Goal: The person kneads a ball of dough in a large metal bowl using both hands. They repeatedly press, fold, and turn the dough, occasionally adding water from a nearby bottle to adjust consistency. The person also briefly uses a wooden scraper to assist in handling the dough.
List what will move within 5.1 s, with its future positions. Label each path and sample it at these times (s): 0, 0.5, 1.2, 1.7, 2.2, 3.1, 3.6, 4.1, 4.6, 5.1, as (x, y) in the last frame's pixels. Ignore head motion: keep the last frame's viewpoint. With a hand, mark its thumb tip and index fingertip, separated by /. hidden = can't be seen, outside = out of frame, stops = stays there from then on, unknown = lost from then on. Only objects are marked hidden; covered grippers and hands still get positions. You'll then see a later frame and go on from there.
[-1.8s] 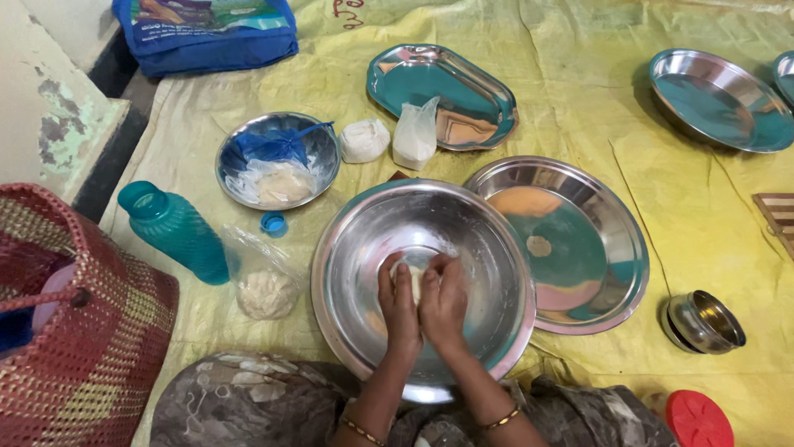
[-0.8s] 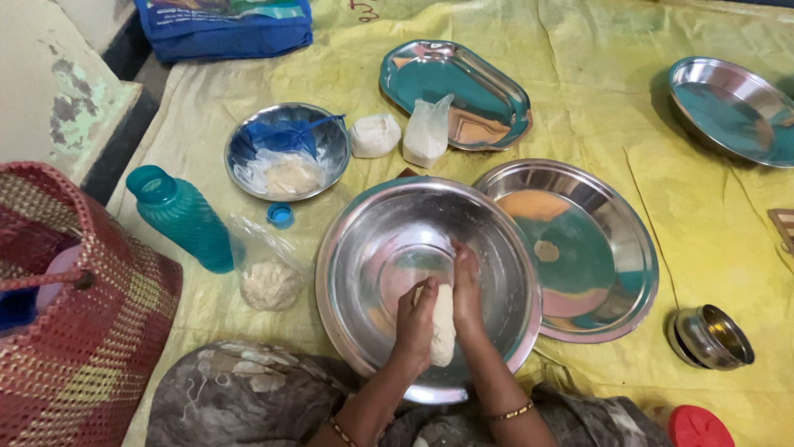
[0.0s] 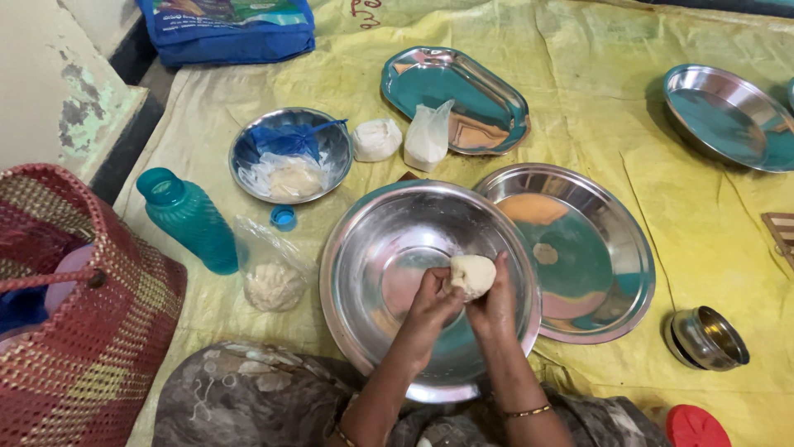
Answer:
ball of dough: (471, 276) (471, 277) (435, 299) (437, 323) (415, 282) (420, 301) (425, 316) (411, 304) (467, 264) (431, 302)
left hand: (461, 288)/(460, 273) (501, 317)/(445, 264) (428, 271)/(437, 264) (433, 284)/(440, 297) (375, 275)/(391, 259) (409, 260)/(436, 260) (415, 281)/(444, 277) (380, 265)/(403, 277) (447, 289)/(430, 248) (406, 263)/(413, 241)
right hand: (507, 254)/(477, 254) (509, 248)/(493, 261) (478, 269)/(471, 243) (469, 268)/(498, 235) (466, 273)/(445, 253) (448, 268)/(429, 277) (450, 272)/(474, 237) (450, 258)/(430, 253) (503, 240)/(480, 240) (445, 267)/(437, 280)

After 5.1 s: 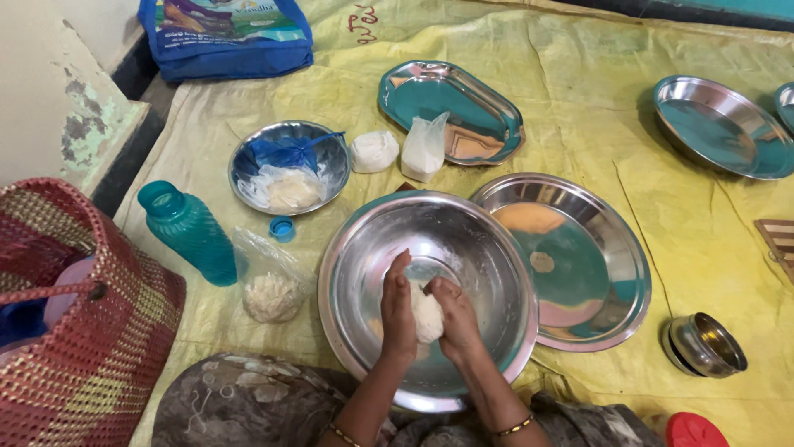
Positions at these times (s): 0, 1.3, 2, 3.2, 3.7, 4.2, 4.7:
ball of dough: (426, 313) (414, 286) (435, 294) (411, 327) (416, 336) (415, 280) (444, 303)
left hand: (399, 274)/(406, 252) (360, 273)/(395, 264) (454, 313)/(410, 269) (400, 303)/(429, 281) (389, 291)/(416, 300) (359, 292)/(372, 256) (454, 319)/(432, 285)
right hand: (439, 277)/(431, 290) (462, 264)/(430, 258) (471, 271)/(447, 271) (435, 287)/(441, 250) (433, 281)/(442, 254) (479, 275)/(447, 260) (470, 274)/(448, 288)

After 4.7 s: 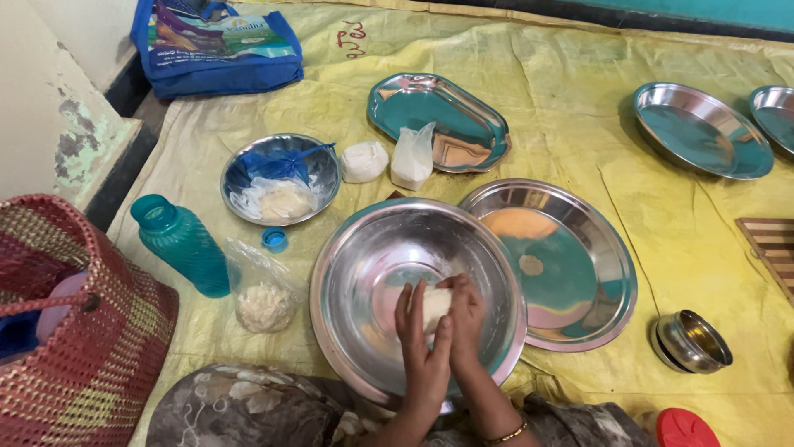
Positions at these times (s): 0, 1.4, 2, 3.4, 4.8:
ball of dough: (435, 307) (415, 340) (412, 277) (392, 313) (397, 281)
left hand: (445, 321)/(423, 289) (392, 298)/(419, 307) (436, 292)/(401, 265) (336, 281)/(311, 253) (339, 286)/(315, 255)
right hand: (462, 277)/(441, 292) (434, 278)/(466, 247) (472, 260)/(474, 249) (398, 336)/(394, 305) (406, 283)/(397, 261)

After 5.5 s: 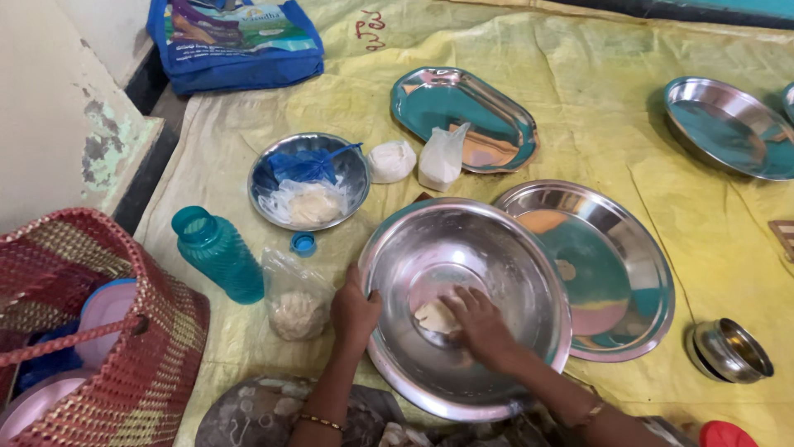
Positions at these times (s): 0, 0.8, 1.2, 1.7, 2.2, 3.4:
ball of dough: (437, 317) (447, 304) (433, 300) (432, 285) (439, 310) (439, 310)
large steel mixing bowl: (464, 308) (467, 315) (470, 317) (468, 310) (459, 308) (448, 310)
right hand: (448, 340)/(438, 299) (449, 356)/(441, 310) (424, 320)/(424, 288) (425, 312)/(431, 274) (581, 300)/(594, 269) outside

